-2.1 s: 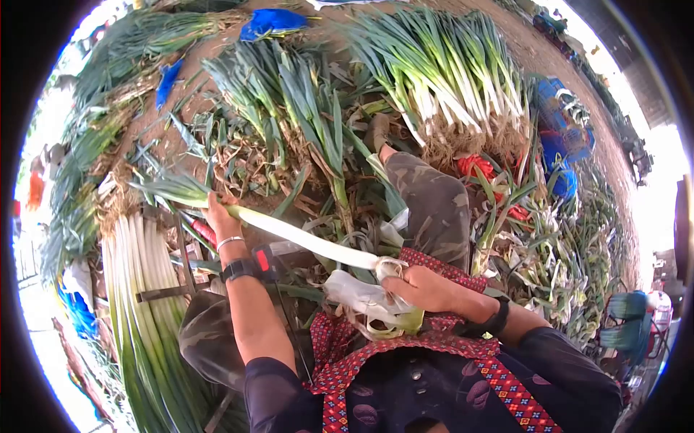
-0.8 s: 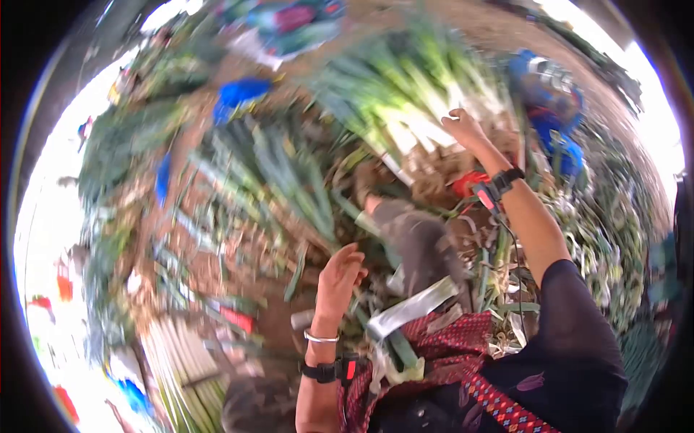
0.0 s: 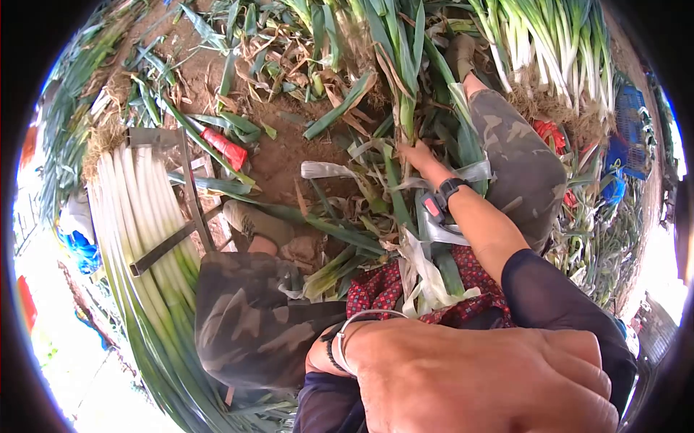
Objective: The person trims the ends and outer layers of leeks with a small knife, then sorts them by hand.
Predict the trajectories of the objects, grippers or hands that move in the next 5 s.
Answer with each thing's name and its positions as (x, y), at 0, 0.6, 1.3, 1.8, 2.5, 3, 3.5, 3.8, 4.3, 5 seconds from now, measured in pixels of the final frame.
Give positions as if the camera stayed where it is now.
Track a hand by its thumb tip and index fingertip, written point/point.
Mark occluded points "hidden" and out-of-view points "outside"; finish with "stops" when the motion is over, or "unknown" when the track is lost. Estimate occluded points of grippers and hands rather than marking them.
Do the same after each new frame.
leek: (407, 117) (399, 145) (385, 131) (377, 130) (292, 190) (312, 169) (313, 141) (328, 151) (327, 170) (331, 170)
left hand: outside (398, 233)/(391, 211) (395, 253)/(399, 258) (402, 266)/(431, 262) (262, 157)/(279, 151) (247, 144)/(279, 134) (284, 138)/(300, 129) (298, 129)/(307, 124) (287, 150)/(299, 138) (281, 150)/(298, 144)
right hand: (397, 145)/(402, 144) (388, 196)/(383, 200) (401, 117)/(374, 126) (395, 112)/(372, 119) (283, 172)/(283, 163) (521, 257)/(507, 246) (282, 137)/(309, 112) (300, 140)/(322, 129) (452, 98)/(470, 97) (382, 222)/(387, 214)

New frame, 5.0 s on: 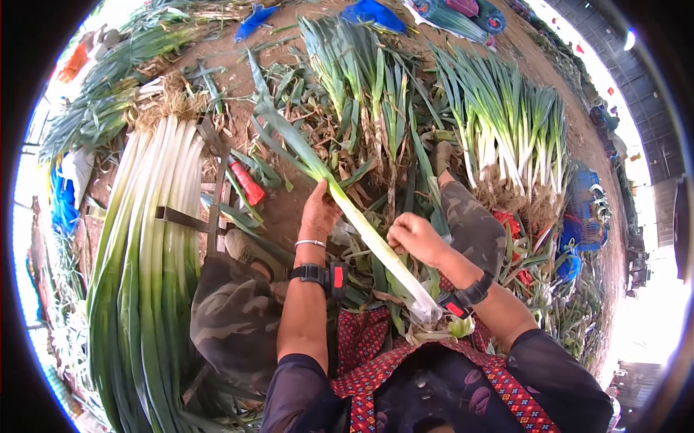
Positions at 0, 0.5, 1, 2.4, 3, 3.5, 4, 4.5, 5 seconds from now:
leek: (347, 208) (353, 205) (337, 187) (330, 194) (328, 208) (331, 192) (359, 186) (467, 151) (593, 134)
left hand: (323, 179)/(333, 180) (332, 176)/(353, 179) (321, 171)/(339, 165) (314, 164)/(323, 171) (300, 167)/(305, 175) (296, 144)/(305, 155) (322, 141)/(347, 148) (456, 99)/(456, 111) (529, 231)/(523, 234)
right hand: (389, 230)/(390, 230) (386, 223)/(385, 228) (417, 241)/(423, 240) (414, 221)/(394, 228) (427, 287)/(408, 301) (497, 269)/(485, 269) (470, 256)/(457, 240) (473, 300)/(464, 283) (572, 180)/(561, 185)

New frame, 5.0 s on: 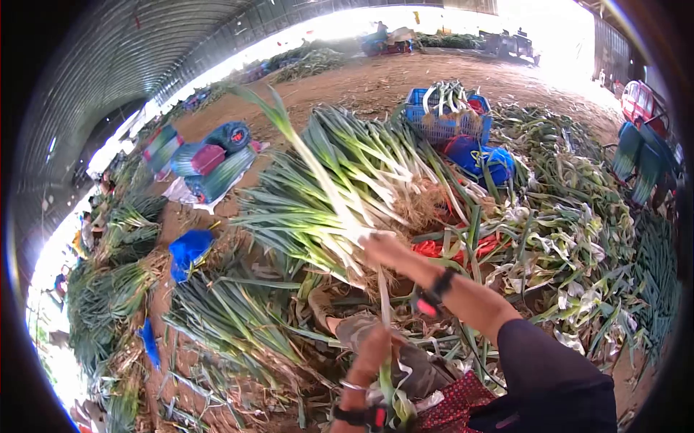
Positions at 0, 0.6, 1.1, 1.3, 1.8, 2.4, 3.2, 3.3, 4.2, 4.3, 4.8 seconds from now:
leek: (295, 357) (295, 357) (289, 359) (270, 377) (330, 422) outside outside outside outside outside outside
left hand: (394, 333)/(398, 334) outside outside outside outside outside outside outside outside outside outside
right hand: (361, 242)/(367, 250) (308, 329)/(315, 332) (308, 395)/(317, 388) (287, 419)/(301, 411) (316, 421)/(335, 421) (274, 430)/outside outside (326, 431)/(331, 424) outside outside outside

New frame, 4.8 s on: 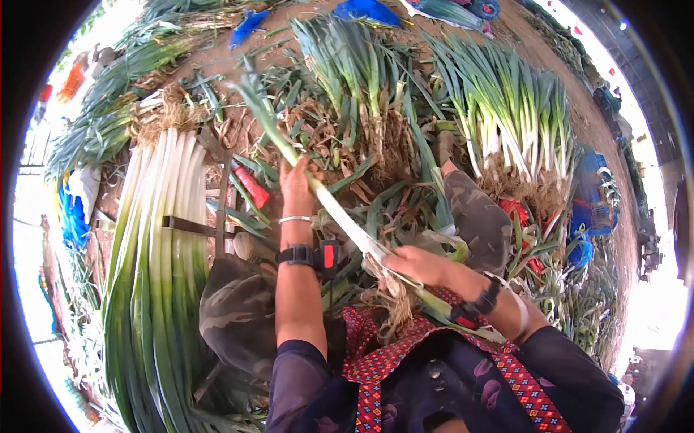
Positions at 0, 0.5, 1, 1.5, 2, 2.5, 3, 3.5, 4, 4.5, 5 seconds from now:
leek: (320, 193) (308, 202) (369, 188) (514, 145) hidden hidden hidden hidden hidden hidden hidden
leek: hidden hidden hidden hidden (426, 96) (388, 89) (445, 156) (409, 188) (361, 206) (330, 214) (370, 174)
left hand: (304, 156)/(298, 151) (285, 165)/(285, 167) (334, 172)/(347, 164) (517, 104)/(513, 104) (446, 191)/(445, 187) (365, 203)/(366, 201) (373, 178)/(385, 182) (372, 173)/(367, 171) (340, 186)/(337, 186) (311, 189)/(311, 188) (336, 164)/(346, 151)
right hand: (382, 260)/(379, 276) (511, 334)/(507, 328) (457, 280)/(452, 280) (507, 286)/(507, 272) (548, 154)/(548, 156) (372, 149)/(381, 157) (481, 294)/(468, 288) (381, 201)/(379, 205) (354, 200)/(357, 193) (485, 233)/(477, 244) (363, 204)/(373, 178)

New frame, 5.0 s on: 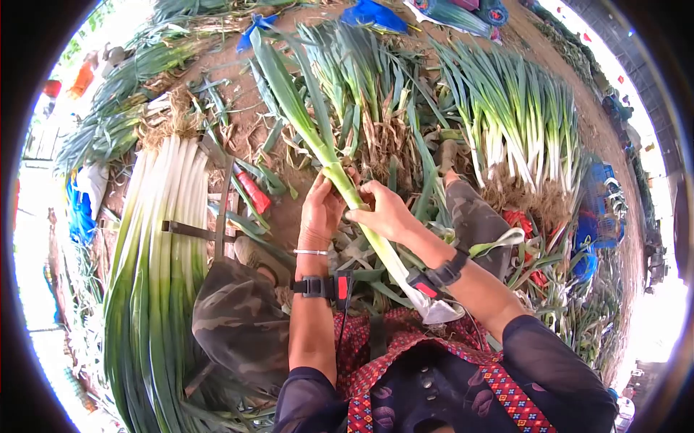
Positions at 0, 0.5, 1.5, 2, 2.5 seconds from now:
leek: (347, 192) (326, 199) (330, 197) (333, 204) (336, 210)
left hand: (327, 176)/(338, 163) (329, 186)/(331, 174) (330, 187)/(338, 175) (340, 184)/(338, 177) (343, 190)/(334, 176)
right hand: (353, 216)/(365, 190) (351, 223)/(360, 218) (369, 209)/(378, 206) (365, 233)/(375, 224) (382, 228)/(384, 227)

